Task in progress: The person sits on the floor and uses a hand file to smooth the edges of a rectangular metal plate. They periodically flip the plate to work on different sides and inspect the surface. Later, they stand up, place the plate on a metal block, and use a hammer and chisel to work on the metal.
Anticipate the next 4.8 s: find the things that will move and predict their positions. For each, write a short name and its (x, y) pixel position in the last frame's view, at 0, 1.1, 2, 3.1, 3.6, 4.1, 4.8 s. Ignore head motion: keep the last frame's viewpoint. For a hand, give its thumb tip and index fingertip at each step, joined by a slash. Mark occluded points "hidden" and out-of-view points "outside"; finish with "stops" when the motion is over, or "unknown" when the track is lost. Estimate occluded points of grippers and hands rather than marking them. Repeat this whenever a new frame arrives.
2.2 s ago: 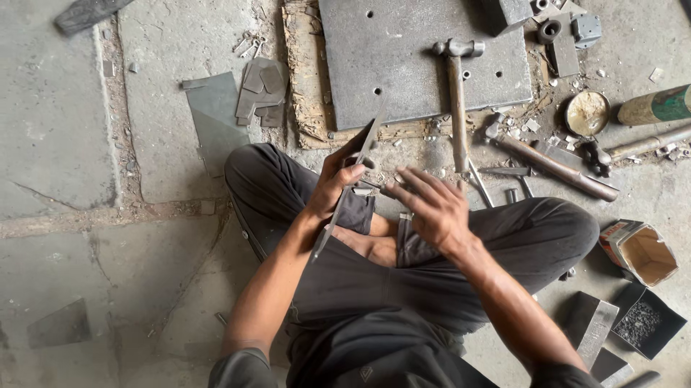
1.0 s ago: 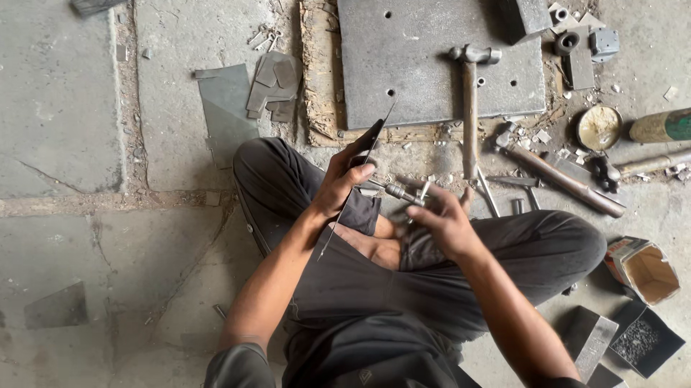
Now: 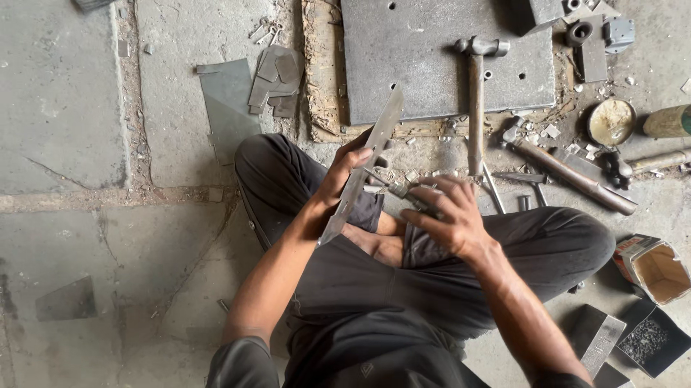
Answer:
rectangular metal plate with holes: (362, 167) (375, 94) (395, 91) stops
T-handle tap wrench: (399, 191) (403, 200) (424, 220) hidden hidden hidden hidden
left hand: (360, 154)/(380, 132) (325, 143)/(368, 125) (390, 163)/(375, 123) (398, 127)/(387, 105) (407, 135)/(396, 112) (394, 132)/(386, 110) (401, 145)/(400, 142)
right hand: (415, 215)/(405, 209) (414, 195)/(415, 185) (433, 183)/(436, 173) unknown

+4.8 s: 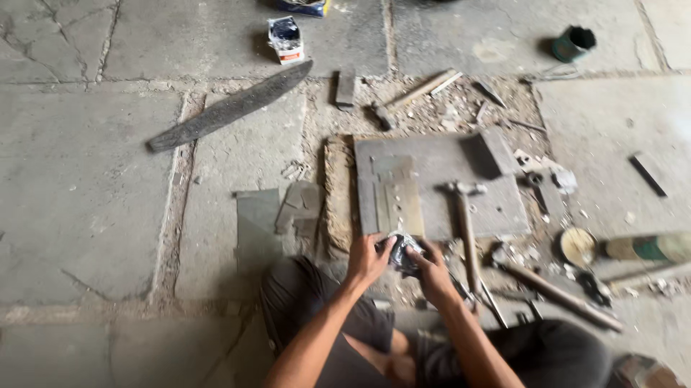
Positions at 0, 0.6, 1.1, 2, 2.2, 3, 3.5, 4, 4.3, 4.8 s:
dark blue lock body: (402, 253) (401, 240) (400, 257) (374, 261) (368, 261) (382, 268) (368, 248) (402, 261) (412, 237) (383, 198)
lock keys on a ring: hidden hidden hidden (392, 280) (383, 280) (409, 272) (396, 259) (385, 247) (379, 241) (359, 205)
clear plastic wrapper: (399, 244) (347, 254) (455, 279) stops
left hand: (397, 239)/(395, 237) (324, 230)/(310, 207) (389, 259)/(380, 244) (370, 282)/(367, 243) (366, 280)/(361, 239) (375, 284)/(370, 256) (356, 256)/(357, 234) (388, 260)/(398, 247) (384, 245)/(385, 240) (357, 208)/(355, 207)
right hand: (411, 246)/(405, 240) (406, 246)/(405, 229) (406, 266)/(402, 256) (387, 299)/(383, 289) (386, 296)/(381, 277) (412, 274)/(414, 275) (395, 295)/(396, 282) (410, 264)/(410, 236) (412, 252)/(412, 222) (387, 213)/(385, 185)

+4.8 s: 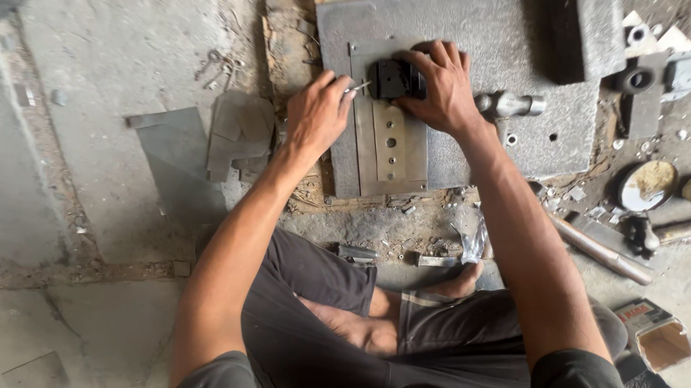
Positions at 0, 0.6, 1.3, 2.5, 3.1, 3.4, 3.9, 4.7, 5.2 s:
rectangular metal plate with holes: (390, 121) (390, 121) (390, 121) (391, 141) (390, 183) (411, 218) outside outside outside
dark blue lock body: (395, 80) (388, 76) (391, 74) (395, 84) (395, 115) (418, 140) hidden hidden hidden
lock keys on a ring: (353, 89) (347, 93) (340, 93) (329, 107) (339, 117) (350, 141) (420, 283) (367, 330) (373, 341)
left hand: (351, 94)/(347, 89) (345, 98)/(342, 94) (342, 114)/(335, 92) (353, 177)/(355, 153) (349, 210)/(353, 188) (353, 226)/(355, 206) (386, 308)/(401, 272) (413, 376)/(400, 364) outside/(409, 342)
right hand: (398, 104)/(401, 54) (387, 103)/(395, 51) (416, 120)/(431, 97) (415, 195)/(419, 182) (411, 113)/(423, 96) (430, 151)/(441, 121) (436, 383)/outside (427, 335)/(468, 292) (431, 340)/(453, 305)

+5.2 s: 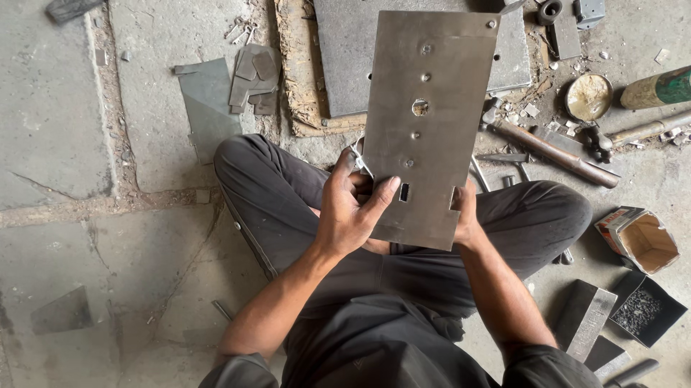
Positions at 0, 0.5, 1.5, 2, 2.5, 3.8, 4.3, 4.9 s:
lock keys on a ring: (358, 161) (352, 163) (356, 167) (354, 169) (353, 168) (352, 170) stops
left hand: (396, 181)/(383, 156) (394, 177)/(378, 154) (395, 185)/(368, 141) (394, 187)/(369, 144) stops
right hand: (419, 214)/(427, 176) (428, 190)/(429, 171) (421, 211)/(435, 169) (423, 207)/(433, 172) (420, 207)/(434, 168) (424, 203)/(448, 169) (425, 200)/(444, 174) (425, 205)/(446, 177)

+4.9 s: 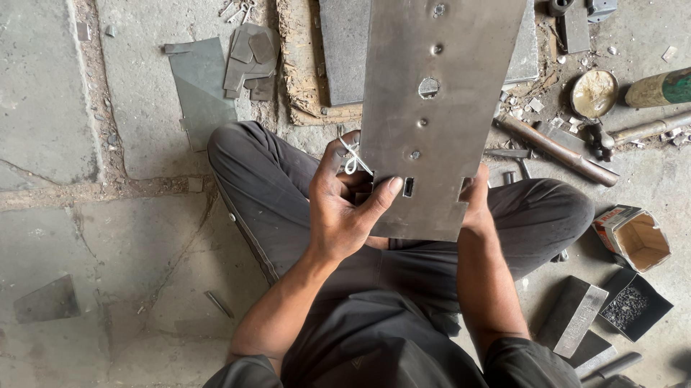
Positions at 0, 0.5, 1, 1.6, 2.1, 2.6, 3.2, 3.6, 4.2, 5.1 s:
rectangular metal plate with holes: (434, 110) (437, 109) (436, 109) (419, 113) (418, 122) (406, 174) (389, 187) (387, 179) (382, 178) (386, 144)
dark blue lock body: hidden hidden hidden hidden hidden hidden (405, 155) (398, 151) (389, 149) (387, 114)
lock keys on a ring: (353, 158) (356, 158) (356, 158) (345, 152) (343, 154) (354, 164) (356, 142) (337, 147) (351, 149) hidden
left hand: (396, 179)/(372, 131) (397, 180)/(373, 132) (398, 179)/(374, 130) (386, 174)/(370, 137) (383, 178)/(368, 140) (329, 167)/(344, 169) (375, 155)/(361, 123) (383, 164)/(375, 151) (386, 159)/(376, 156) (385, 126)/(354, 128)
right hand: (425, 191)/(449, 163) (428, 193)/(438, 171) (430, 189)/(444, 167) (419, 194)/(418, 193) (421, 200)/(408, 191) (416, 201)/(423, 184) (409, 163)/(413, 147) (401, 159)/(406, 144) (399, 154)/(406, 141) (631, 148)/(636, 145)

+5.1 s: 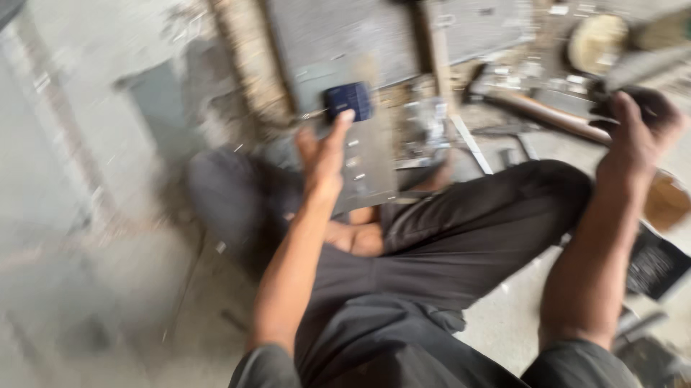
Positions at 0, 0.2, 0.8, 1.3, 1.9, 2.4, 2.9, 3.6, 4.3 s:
lock keys on a ring: hidden hidden (327, 110) (328, 109) (326, 111) (318, 114) (310, 117) stops
thin metal pin: hidden hidden hidden hidden hidden hidden (383, 103) (366, 103) (365, 102)
left hand: (345, 118)/(316, 121) (348, 116)/(309, 123) (358, 112)/(348, 106) (359, 112)/(347, 104) (360, 114)/(344, 104) (360, 114)/(345, 106) (343, 115)/(332, 125) stops
right hand: (614, 104)/(620, 100) (620, 96)/(627, 93) (574, 101)/(581, 99) (585, 93)/(584, 98) (605, 71)/(609, 81) (608, 45)/(605, 57) (392, 101)/(393, 97) (375, 105)/(379, 101) (373, 106)/(376, 100)

